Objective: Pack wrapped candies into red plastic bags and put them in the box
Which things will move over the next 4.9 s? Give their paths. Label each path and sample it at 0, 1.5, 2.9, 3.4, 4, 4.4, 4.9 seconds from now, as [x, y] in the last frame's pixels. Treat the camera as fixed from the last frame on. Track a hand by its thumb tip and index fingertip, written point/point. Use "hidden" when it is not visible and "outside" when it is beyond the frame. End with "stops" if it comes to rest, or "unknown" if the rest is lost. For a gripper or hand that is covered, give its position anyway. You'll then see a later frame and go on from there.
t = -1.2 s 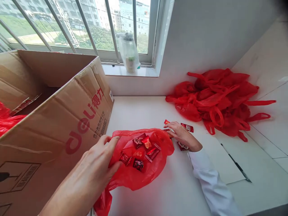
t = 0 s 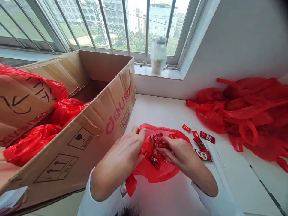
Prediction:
red plastic bag: [158, 156] [160, 156] [149, 143] [153, 151] [157, 145] [158, 153] [157, 154]
left hand: [138, 150]/[147, 139] [123, 175]/[118, 187] [178, 145]/[177, 150] [157, 119]/[157, 136] [147, 153]/[155, 156] [169, 133]/[168, 142] [153, 140]/[150, 144]

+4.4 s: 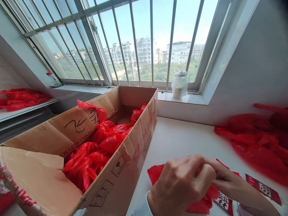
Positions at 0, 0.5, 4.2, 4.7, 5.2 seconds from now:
red plastic bag: hidden hidden outside outside [281, 204]
left hand: [206, 172]/[205, 183] [186, 176]/[183, 181] unknown
right hand: [196, 175]/[184, 164] [205, 171]/[197, 168] outside outside unknown

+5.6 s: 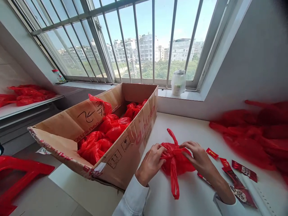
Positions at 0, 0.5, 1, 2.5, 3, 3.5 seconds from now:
red plastic bag: [176, 159] [178, 163] [182, 152] [182, 153] [180, 159] [187, 160]
left hand: [164, 160]/[169, 154] [171, 158]/[174, 155] [167, 155]/[172, 145] [156, 165]/[164, 172] [168, 182]/[170, 194] [172, 163]/[162, 165]
right hand: [184, 151]/[179, 150] [182, 153]/[182, 156] [202, 158]/[196, 144] [203, 141]/[203, 141] [189, 161]/[180, 162] [198, 186]/[189, 160]

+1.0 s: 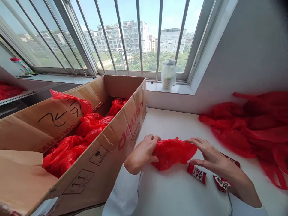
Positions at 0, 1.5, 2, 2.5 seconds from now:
red plastic bag: [172, 153] [171, 157] [168, 165] [176, 164]
left hand: [155, 158]/[160, 147] [141, 176]/[150, 184] [154, 199]/outside [159, 175]/[147, 177]
right hand: [191, 158]/[185, 143] [193, 142]/[192, 140] [178, 166]/[169, 167] [188, 191]/[179, 162]

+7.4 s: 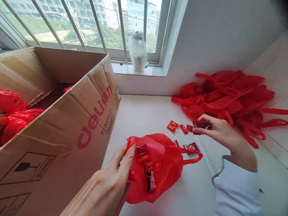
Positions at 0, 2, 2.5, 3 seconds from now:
dark red candy packet: [191, 128] [195, 128] [194, 127] [198, 160]
red and black candy packet: [202, 125] [188, 134] stops
right hand: [195, 130]/[198, 128] [198, 130]/[193, 127] [195, 126]/[193, 124] [199, 156]/[195, 151]

